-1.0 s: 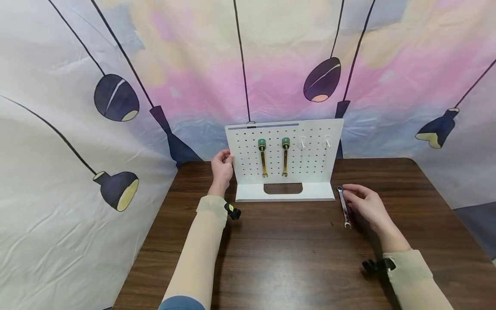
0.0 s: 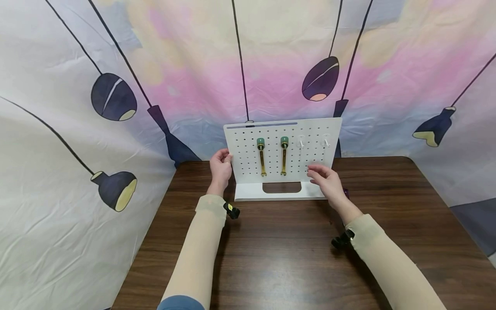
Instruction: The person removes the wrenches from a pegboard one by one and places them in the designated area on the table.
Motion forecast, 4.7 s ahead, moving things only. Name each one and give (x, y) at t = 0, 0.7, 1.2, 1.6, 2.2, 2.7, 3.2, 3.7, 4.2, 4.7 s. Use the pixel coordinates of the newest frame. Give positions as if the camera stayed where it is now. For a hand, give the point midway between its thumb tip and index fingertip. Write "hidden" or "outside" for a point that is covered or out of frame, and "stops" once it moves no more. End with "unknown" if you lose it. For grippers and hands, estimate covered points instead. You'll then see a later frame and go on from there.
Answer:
gold combination wrench: (284, 159) (284, 159) (284, 159) (282, 160) (281, 163) (283, 167) (285, 171) stops
right hand: (303, 169) (284, 162) (282, 159) (278, 160) (276, 166) (276, 170) (278, 172) stops

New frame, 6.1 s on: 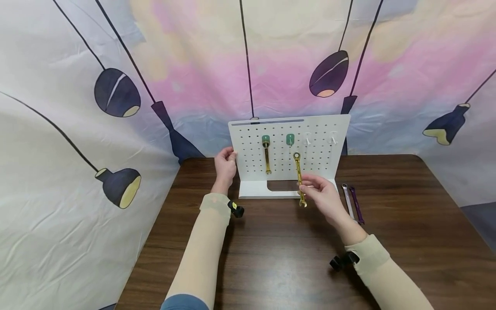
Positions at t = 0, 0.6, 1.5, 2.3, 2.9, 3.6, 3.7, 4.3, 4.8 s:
gold combination wrench: (300, 180) (331, 192) (360, 199) (370, 204) (369, 203) stops
right hand: (295, 183) (326, 194) (356, 201) (366, 205) (366, 204) (365, 206) stops

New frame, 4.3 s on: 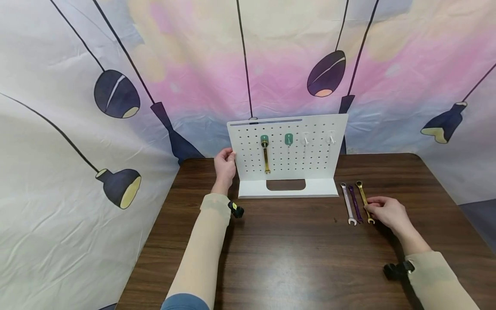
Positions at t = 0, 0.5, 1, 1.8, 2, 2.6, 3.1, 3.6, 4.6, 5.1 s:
right hand: (362, 205) (361, 205) (361, 206) (361, 205) (362, 203) (357, 188) (332, 180) (309, 178) (267, 160) (262, 158)

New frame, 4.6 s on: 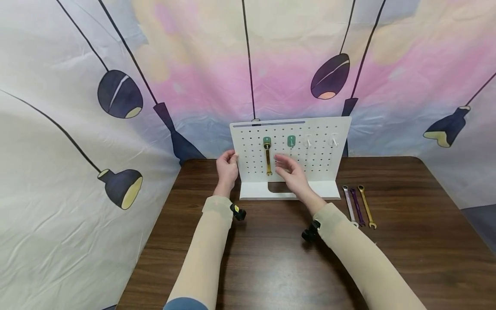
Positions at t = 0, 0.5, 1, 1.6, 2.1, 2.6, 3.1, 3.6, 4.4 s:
gold combination wrench: (268, 159) (268, 159) (264, 161) (265, 167) (266, 172) (267, 172) (267, 171) (267, 171) (280, 182)
right hand: (270, 162) (264, 160) (261, 160) (258, 168) (258, 172) (260, 172) (260, 172) (259, 171) (272, 182)

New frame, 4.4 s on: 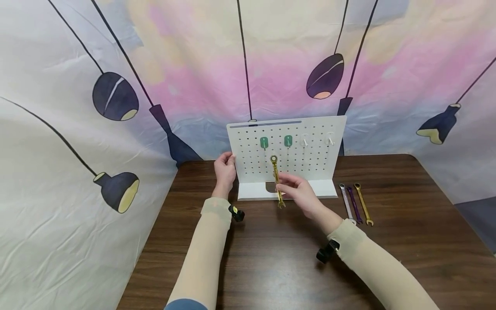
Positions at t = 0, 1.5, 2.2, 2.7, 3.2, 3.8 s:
gold combination wrench: (277, 182) (368, 197) (377, 203) stops
right hand: (270, 182) (362, 194) (373, 200) stops

